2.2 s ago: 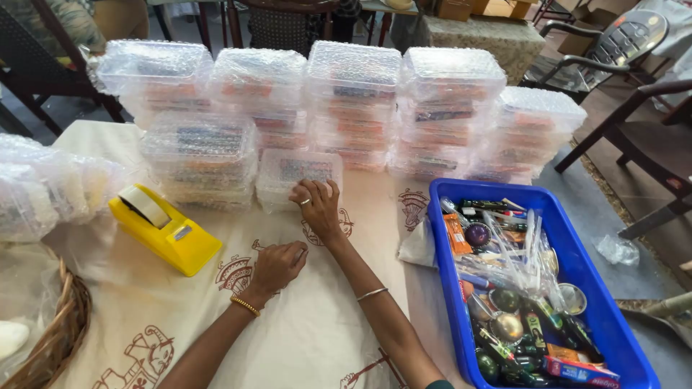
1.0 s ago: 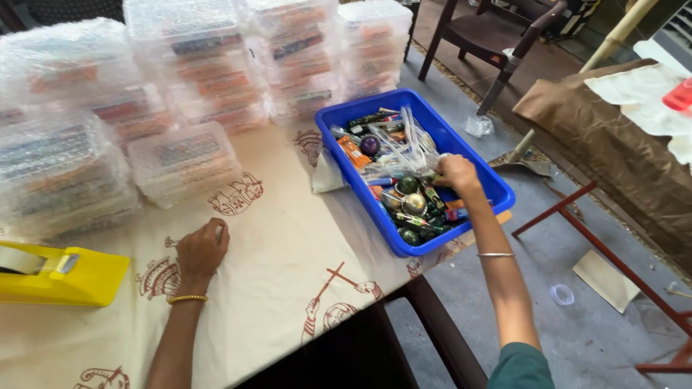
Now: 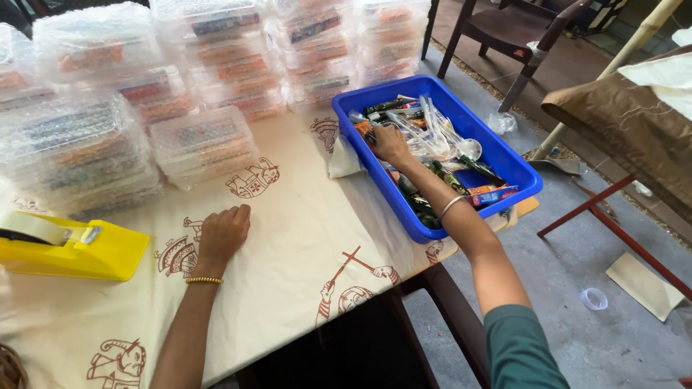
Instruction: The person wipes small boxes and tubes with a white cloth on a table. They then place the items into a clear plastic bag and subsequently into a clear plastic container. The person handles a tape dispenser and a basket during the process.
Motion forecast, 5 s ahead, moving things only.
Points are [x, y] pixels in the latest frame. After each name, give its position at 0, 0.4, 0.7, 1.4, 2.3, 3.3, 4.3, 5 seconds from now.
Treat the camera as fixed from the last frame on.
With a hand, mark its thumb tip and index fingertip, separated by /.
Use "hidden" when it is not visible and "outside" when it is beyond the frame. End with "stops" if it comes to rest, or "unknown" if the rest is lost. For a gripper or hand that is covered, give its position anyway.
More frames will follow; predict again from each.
orange sachet: [363, 129] [378, 120] [403, 129] [335, 202] [285, 183] [283, 181] [274, 180] [248, 181]
small blue and red toothpaste box: [396, 170] [396, 170] [396, 170] [396, 170] [396, 170] [396, 170] [404, 141] [277, 220]
small dark green bottle: [372, 136] [398, 116] [387, 129] [354, 168] hidden hidden [407, 115] [287, 177]
toothbrush in clear wrapper: hidden [384, 129] [394, 156] [411, 167] stops
left hand: [247, 214]/[243, 215] [254, 210]/[253, 202] [306, 203]/[304, 185] [327, 220]/[321, 196] [288, 196]/[286, 195] [286, 196]/[285, 195] [280, 194]/[277, 191] [253, 188]/[250, 187]
right hand: [367, 144]/[377, 139] [380, 124]/[397, 122] [399, 125]/[415, 123] [333, 189]/[337, 179] [419, 175]/[424, 156] [397, 181]/[389, 166] [394, 116]/[409, 108] [317, 170]/[321, 161]

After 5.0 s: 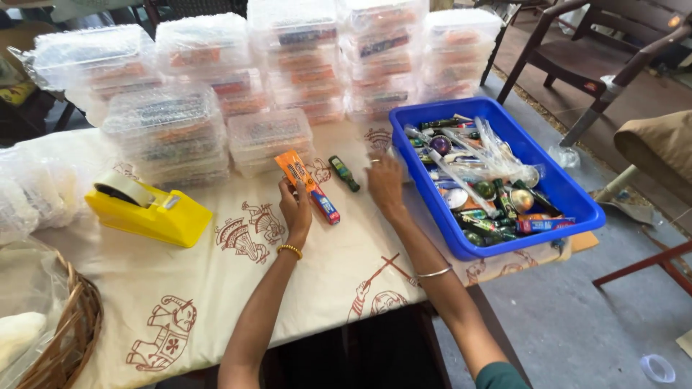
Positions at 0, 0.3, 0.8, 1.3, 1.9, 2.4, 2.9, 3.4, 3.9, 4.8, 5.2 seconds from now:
orange sachet: [295, 171] [309, 166] [321, 157] [326, 165] [334, 157] [325, 162] [324, 188] [324, 165] [326, 170] [334, 181] [307, 164]
white cloth: [398, 164] [383, 147] [329, 150] [335, 177] [327, 175] [304, 180] [337, 170] [319, 190] [329, 186] [342, 165] [303, 183]
left hand: [299, 178]/[296, 177] [307, 179]/[303, 175] [320, 185]/[317, 174] [314, 187]/[316, 174] [318, 183]/[319, 179] [305, 185]/[306, 178] [323, 191]/[317, 180] [311, 188]/[313, 177] [327, 192]/[328, 186] [340, 204]/[335, 201] [308, 191]/[306, 181]
right hand: [361, 170]/[365, 162] [378, 162]/[375, 155] [328, 168]/[337, 138] [323, 180]/[328, 162] [334, 174]/[327, 157] [308, 198]/[306, 166] [332, 166]/[340, 155] [317, 183]/[319, 180] [351, 167]/[328, 168] [343, 164]/[340, 172] [315, 195]/[315, 163]

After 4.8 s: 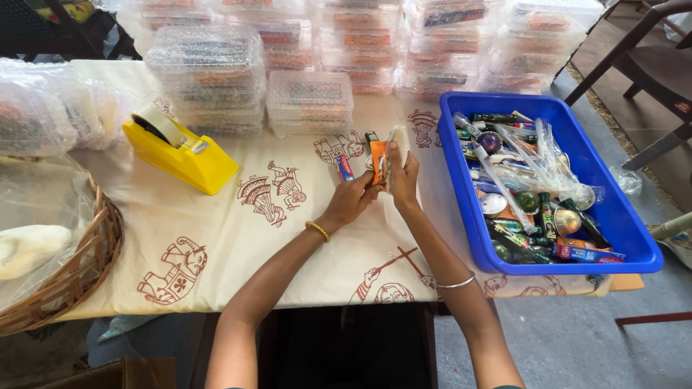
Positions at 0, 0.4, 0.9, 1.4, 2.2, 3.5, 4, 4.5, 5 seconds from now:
orange sachet: [378, 162] [351, 140] [359, 141] [361, 144] [355, 172] [345, 167] [336, 156] [330, 160] [363, 169]
small blue and red toothpaste box: [345, 170] [345, 170] [345, 170] [345, 170] [345, 170] [345, 170] [345, 170] [345, 170] [343, 187]
white cloth: [396, 148] [359, 162] [367, 153] [373, 158] [381, 163] [381, 149] [357, 164] [366, 161] [393, 158]
left hand: [380, 187]/[376, 183] [350, 167]/[350, 156] [360, 165]/[360, 166] [364, 168]/[360, 170] [366, 169]/[360, 156] [345, 157]/[350, 157] [336, 152]/[344, 150] [337, 151]/[343, 147] [335, 177]/[351, 168]
right hand: [391, 145]/[386, 154] [358, 173]/[364, 140] [366, 158]/[368, 143] [369, 162]/[369, 147] [373, 162]/[380, 157] [381, 148]/[387, 150] [354, 169]/[361, 148] [358, 167]/[369, 156] [397, 145]/[404, 155]

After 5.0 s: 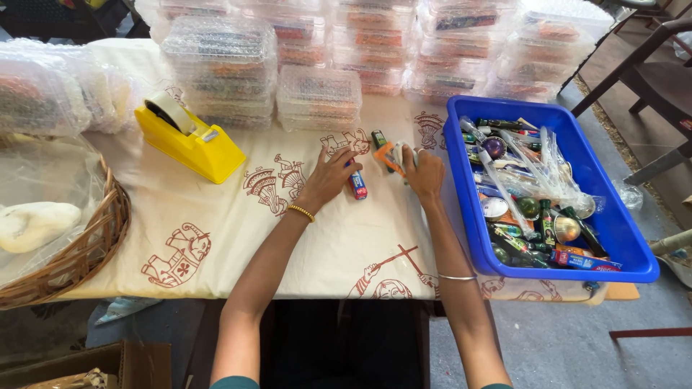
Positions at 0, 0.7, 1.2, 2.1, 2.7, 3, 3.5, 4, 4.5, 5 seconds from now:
orange sachet: [387, 159] [396, 182] stops
small blue and red toothpaste box: [357, 180] [382, 141] [374, 170] [393, 167] [388, 139] [399, 171] [394, 142] [398, 144] [394, 149] [432, 135]
white cloth: [402, 157] [380, 153] [396, 155] [423, 142] [386, 154] [431, 143] [392, 156] [395, 156] [390, 159] [420, 148]
left hand: [343, 173]/[359, 165] [367, 174]/[366, 163] [369, 161]/[380, 176] [379, 173]/[385, 187] [377, 179]/[375, 164] [395, 193]/[386, 179] [379, 190]/[375, 170] outside/[596, 357] [569, 367]/[615, 361] [412, 171]/[404, 133]
right hand: [407, 144]/[414, 155] [371, 156]/[376, 140] [395, 146]/[387, 149] [425, 135]/[411, 133] [368, 163]/[372, 155] [417, 140]/[413, 139] [389, 152]/[384, 152] [389, 154]/[392, 152] [381, 158]/[390, 151] [416, 145]/[410, 143]

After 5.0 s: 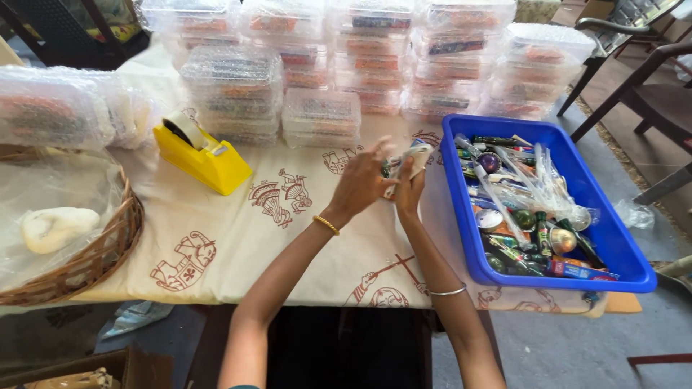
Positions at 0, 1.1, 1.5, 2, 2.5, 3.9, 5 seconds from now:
small blue and red toothpaste box: [417, 149] [392, 156] [378, 143] [388, 176] [387, 179] [370, 164] [340, 167]
white cloth: [411, 163] [399, 158] [375, 170] [410, 158] [413, 160] [385, 165] [363, 177]
left hand: [399, 183]/[391, 148] [376, 177]/[379, 192] [370, 176]/[375, 177] [378, 187]/[381, 201] [378, 190]/[381, 202] [368, 178]/[365, 157] [337, 165]/[338, 154]
right hand: [407, 160]/[403, 158] [394, 160]/[385, 157] [389, 164]/[373, 156] [418, 152]/[403, 146] [417, 152]/[406, 145] [383, 163]/[377, 178] [363, 174]/[350, 189]

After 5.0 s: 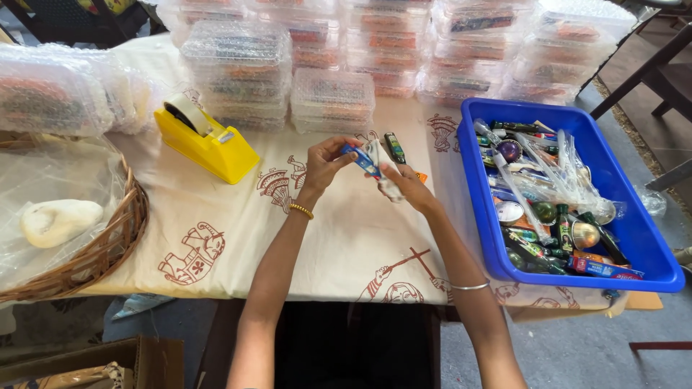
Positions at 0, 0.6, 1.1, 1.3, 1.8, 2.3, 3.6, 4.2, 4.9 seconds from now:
orange sachet: [419, 177] [419, 177] [419, 177] [419, 177] [410, 152] hidden hidden [355, 162] [355, 162]
small blue and red toothpaste box: [361, 160] [363, 162] [352, 152] [355, 151] [349, 152] stops
small dark green bottle: [395, 149] [395, 149] [395, 149] [395, 149] [395, 149] [395, 149] [407, 171] [409, 151] [406, 143]
white cloth: [383, 169] [396, 152] [391, 162] [392, 163] [409, 156] [373, 160] [414, 168] [413, 163] [396, 154]
left hand: [355, 156]/[356, 143] [351, 159]/[346, 148] [337, 157]/[334, 148] [346, 163]/[343, 151] [397, 186]/[387, 153] [376, 170]/[374, 160] [364, 163]/[362, 142] [406, 193]/[403, 179] [387, 179]/[388, 158]
right hand: [383, 166]/[368, 181] [394, 152]/[390, 158] [393, 168]/[408, 155] [385, 186]/[403, 157] [393, 162]/[417, 163] [374, 178]/[383, 146] [415, 189]/[417, 166] [404, 156]/[419, 154] [406, 155]/[399, 152]

